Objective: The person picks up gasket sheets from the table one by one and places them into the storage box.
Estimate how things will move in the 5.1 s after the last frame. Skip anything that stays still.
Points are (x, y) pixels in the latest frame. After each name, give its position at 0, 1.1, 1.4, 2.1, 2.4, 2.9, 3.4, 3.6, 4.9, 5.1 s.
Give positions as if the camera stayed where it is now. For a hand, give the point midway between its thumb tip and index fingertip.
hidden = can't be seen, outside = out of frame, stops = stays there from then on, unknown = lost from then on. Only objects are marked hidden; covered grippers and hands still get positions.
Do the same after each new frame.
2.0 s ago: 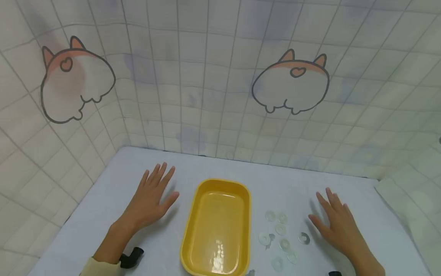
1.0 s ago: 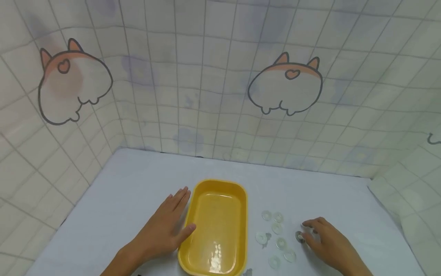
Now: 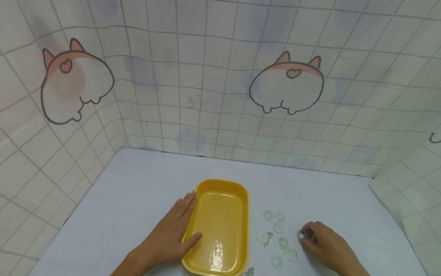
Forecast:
round metal washer gasket: (302, 235) (301, 236) (302, 235) (300, 235) (302, 233) (293, 223) (273, 212) (268, 211) (242, 207) (239, 207)
right hand: (296, 234) (296, 234) (296, 235) (296, 233) (296, 231) (288, 221) (269, 211) (264, 211) (240, 207) (237, 207)

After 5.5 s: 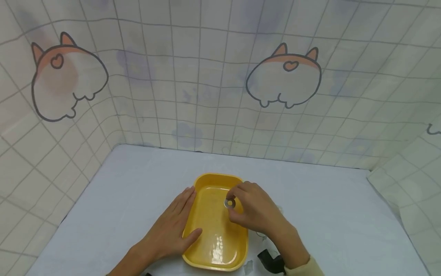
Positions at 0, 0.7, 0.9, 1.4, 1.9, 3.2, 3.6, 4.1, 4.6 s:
round metal washer gasket: (229, 203) (221, 201) (222, 213) stops
right hand: (229, 203) (220, 199) (221, 198) (243, 201) (260, 210) (285, 243) stops

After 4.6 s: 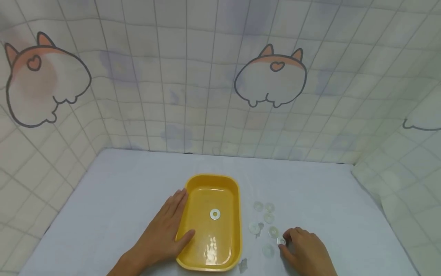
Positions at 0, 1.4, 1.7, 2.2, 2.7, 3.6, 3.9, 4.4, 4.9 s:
round metal washer gasket: (282, 242) (282, 242) (281, 241) (281, 240) (281, 238) (279, 230) (277, 228) (274, 226) (270, 220)
right hand: (279, 240) (279, 239) (277, 238) (278, 237) (276, 235) (275, 228) (274, 226) (271, 224) (267, 219)

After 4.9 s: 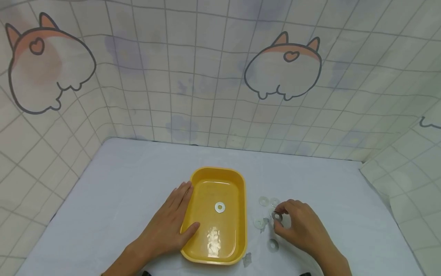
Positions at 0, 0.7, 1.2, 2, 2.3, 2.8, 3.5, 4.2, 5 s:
round metal washer gasket: (277, 216) (270, 211) (265, 209) (259, 201) (255, 199) (244, 197) (233, 198) (222, 196) (211, 208)
right hand: (273, 215) (267, 209) (262, 208) (257, 200) (252, 198) (241, 196) (231, 198) (222, 195) (230, 193)

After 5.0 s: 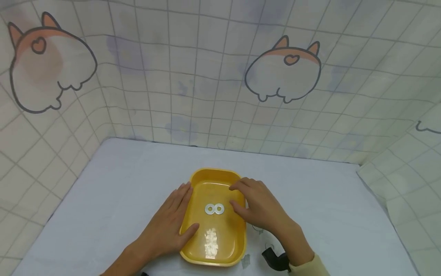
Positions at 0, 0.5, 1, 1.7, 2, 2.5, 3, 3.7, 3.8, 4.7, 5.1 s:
right hand: (230, 194) (248, 197) (259, 208) (268, 215) (271, 219) (273, 227) (272, 227) (273, 226) (273, 227) (276, 229) (274, 231)

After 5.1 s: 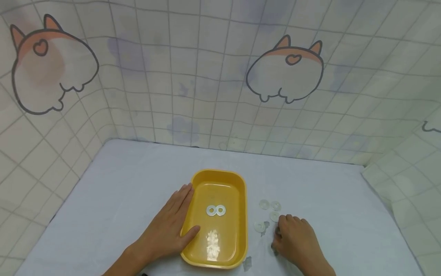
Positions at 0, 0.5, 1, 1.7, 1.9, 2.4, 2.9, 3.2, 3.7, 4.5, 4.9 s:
round metal washer gasket: (278, 231) (279, 230) (277, 229) (274, 227) (274, 227) (272, 227) (272, 226) (271, 225) (270, 224) (272, 213) (266, 209)
right hand: (276, 233) (276, 231) (275, 228) (271, 225) (271, 225) (270, 225) (269, 224) (268, 223) (266, 223) (269, 212) (264, 209)

